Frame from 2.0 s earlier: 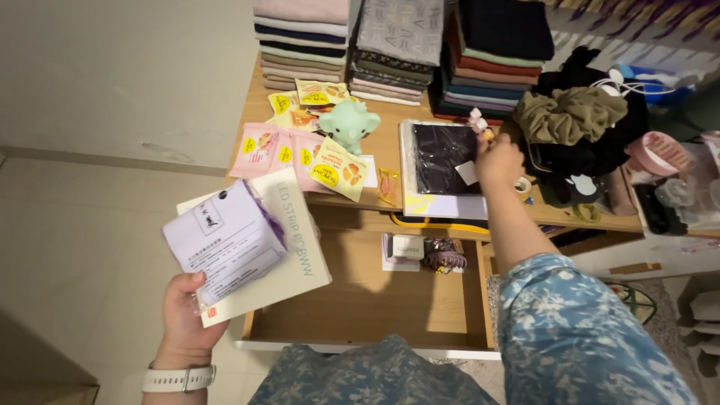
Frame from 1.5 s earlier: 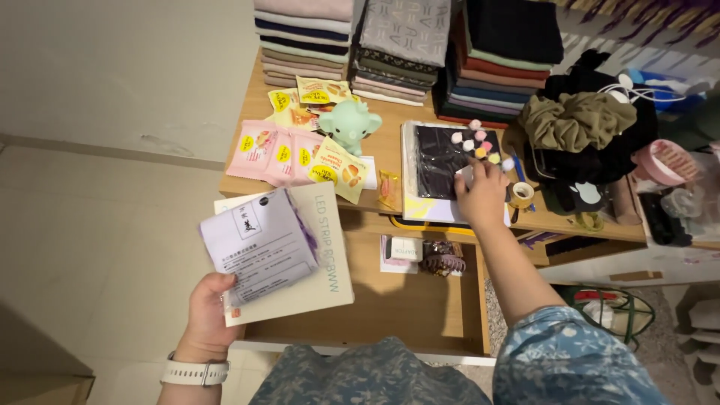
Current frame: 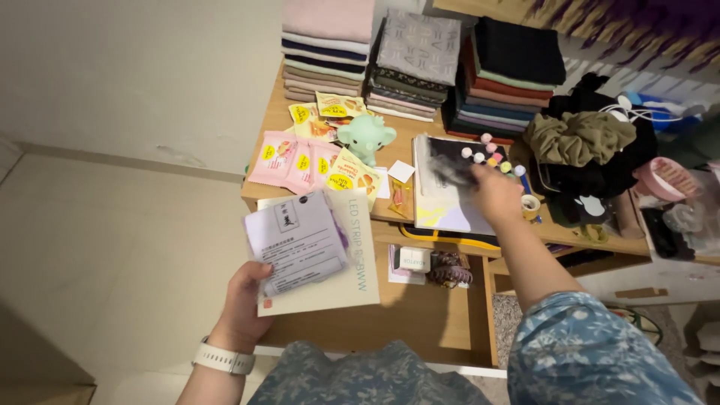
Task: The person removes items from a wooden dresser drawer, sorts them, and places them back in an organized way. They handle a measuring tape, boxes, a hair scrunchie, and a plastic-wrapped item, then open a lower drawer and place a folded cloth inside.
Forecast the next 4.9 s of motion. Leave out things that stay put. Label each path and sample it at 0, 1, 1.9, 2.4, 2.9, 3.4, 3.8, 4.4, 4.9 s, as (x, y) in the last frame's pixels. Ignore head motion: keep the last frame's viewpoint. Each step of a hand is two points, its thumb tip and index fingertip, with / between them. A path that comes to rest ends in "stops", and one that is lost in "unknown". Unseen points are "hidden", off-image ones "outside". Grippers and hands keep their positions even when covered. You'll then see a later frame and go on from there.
lavender packet with printed label: (295, 241) (330, 235) (354, 262) (391, 276) (393, 279) (416, 314) (396, 306) (350, 294) (328, 298)
flat white LED strip box: (326, 256) (356, 251) (355, 313) (387, 308) (407, 326) (365, 347) hidden hidden hidden
black plastic-wrapped item: (454, 169) (539, 206) (415, 305) (435, 319) (460, 332) (425, 336) (401, 325) (358, 315) (336, 317)
left hand: (270, 268)/(300, 244) (317, 260)/(318, 226) (364, 302)/(368, 265) (408, 286)/(394, 264) (376, 263)/(372, 252) (409, 296)/(400, 279) (398, 306)/(367, 263) (335, 272)/(307, 242) (316, 263)/(305, 242)
right hand: (473, 186)/(472, 181) (577, 210)/(561, 190) (457, 320)/(469, 286) (455, 313)/(445, 314) (469, 329)/(465, 332) (452, 321)/(443, 332) (459, 302)/(443, 315) (410, 297)/(410, 280) (385, 283)/(388, 265)

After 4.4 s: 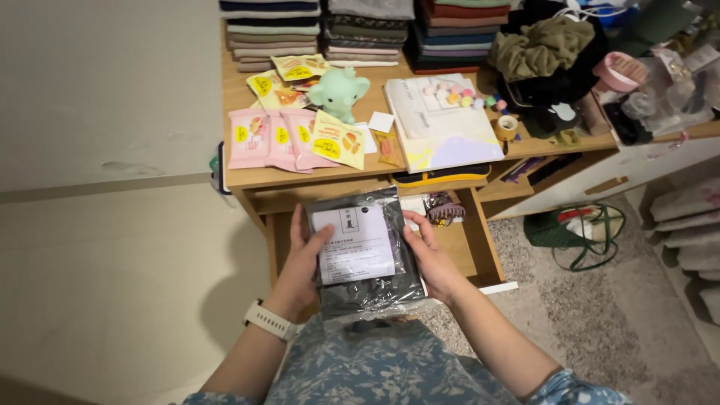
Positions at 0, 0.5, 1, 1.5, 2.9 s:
lavender packet with printed label: (353, 243) (333, 253) (342, 267) (339, 275) (311, 271)
black plastic-wrapped item: (366, 260) (345, 268) (354, 280) (354, 288) (324, 297)
left hand: (337, 221)/(296, 205) (313, 220)/(294, 205) (340, 256)/(307, 223) (336, 271)/(307, 236) (307, 314)/(255, 244)
right hand: (410, 231)/(405, 216) (383, 224)/(381, 208) (383, 220)/(379, 200) (377, 222)/(368, 215) (351, 228)/(343, 222)

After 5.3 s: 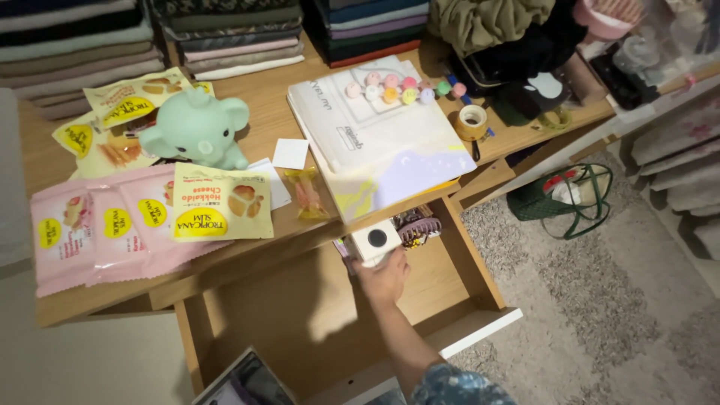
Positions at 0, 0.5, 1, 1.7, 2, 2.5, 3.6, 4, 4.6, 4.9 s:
lavender packet with printed label: hidden hidden (267, 355) (310, 259) (325, 118) (322, 105) (298, 112) stops
black plastic-wrapped item: hidden hidden (296, 363) (343, 298) (345, 158) (334, 134) (306, 141) stops
pair of small white gadget boxes: (376, 242) (425, 282) (446, 140) (425, 102) (428, 94) (434, 99) (413, 103) stops
white-fronted wooden drawer, nearly empty: (338, 315) (338, 315) (338, 315) (338, 315) (338, 315) (338, 315) (338, 315) (338, 315) (338, 315) (318, 317)
right hand: (355, 263)/(395, 246) (405, 308)/(430, 275) (423, 189)/(470, 123) (402, 129)/(466, 88) (406, 134)/(458, 97) (414, 143)/(460, 104) (337, 282)/(342, 260) (349, 270)/(349, 266) (346, 276)/(352, 265) (391, 359)/(403, 337)

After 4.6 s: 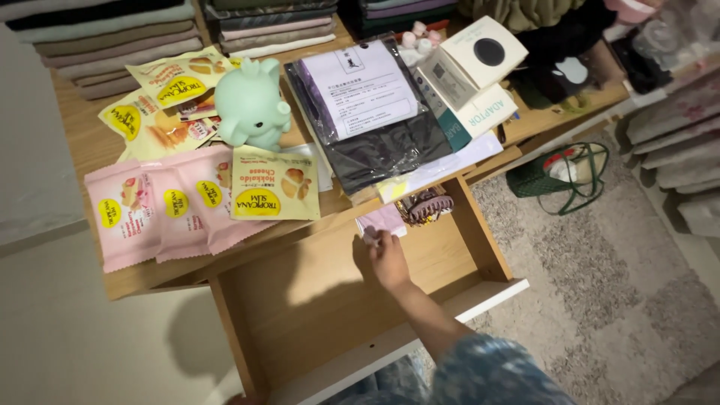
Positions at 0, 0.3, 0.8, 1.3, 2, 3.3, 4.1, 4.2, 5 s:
white-fronted wooden drawer, nearly empty: (360, 287) (356, 282) (360, 267) (350, 239) (345, 219) stops
white-fronted wooden drawer of toiletries: hidden hidden hidden hidden (341, 246) (369, 276) (361, 281) stops
cactus-print drawstring bag: hidden hidden hidden hidden hidden (361, 250) (356, 240) (355, 239) (369, 328)
left hand: (284, 400)/(282, 380) (273, 398)/(275, 360) (281, 359)/(255, 317) (254, 298)/(227, 257) (236, 274)/(209, 267) (248, 257)/(224, 253) (237, 257)/(221, 246) (237, 260)/(222, 244) (267, 274)/(234, 264)
right hand: (372, 246)/(377, 236) (418, 319)/(427, 301) (424, 287)/(425, 278) (395, 233)/(399, 228) (342, 241)/(339, 245) (390, 314)/(387, 311) (359, 281)/(367, 255) (363, 279)/(369, 255) (392, 381)/(385, 364)

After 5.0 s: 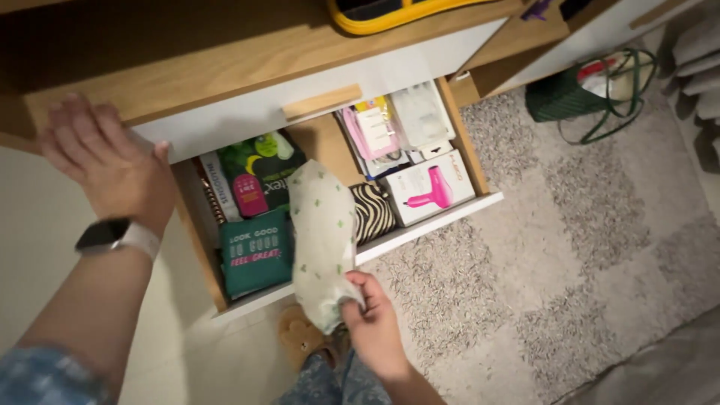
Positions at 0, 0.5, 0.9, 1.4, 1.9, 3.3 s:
cactus-print drawstring bag: (324, 242) (293, 287) (249, 328) (327, 374) (295, 382) (293, 384)
teal slogan pouch: (255, 252) (255, 252) (255, 252) (255, 252) (277, 223) (369, 179)
left hand: (171, 141)/(100, 105) (306, 356)/(294, 321) (275, 375)/(277, 338) outside/(298, 398) outside outside/(281, 399)
right hand: (341, 305)/(335, 282) (317, 373)/(307, 348) outside/(226, 400) (245, 230)/(274, 215) (275, 229)/(279, 219) (311, 205)/(308, 193)

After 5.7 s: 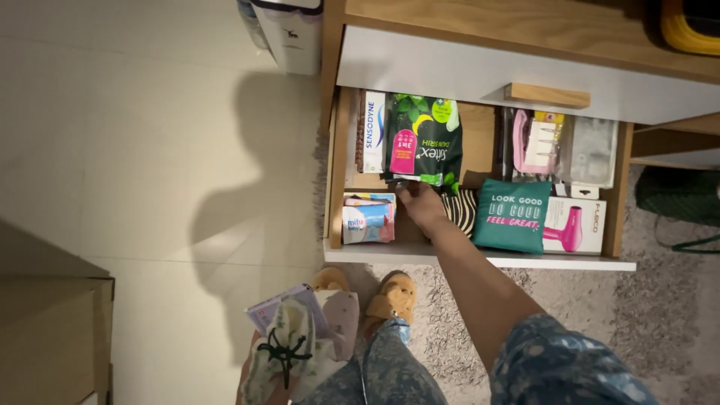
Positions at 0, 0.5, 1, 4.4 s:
cactus-print drawstring bag: hidden hidden (360, 350) (567, 145)
small flat lilac pack: hidden hidden (350, 305) outside
small white sachet: (401, 185) (397, 186) (449, 235) hidden
right hand: (394, 187)/(411, 192) (390, 191)/(407, 183) (443, 237)/(450, 226) outside

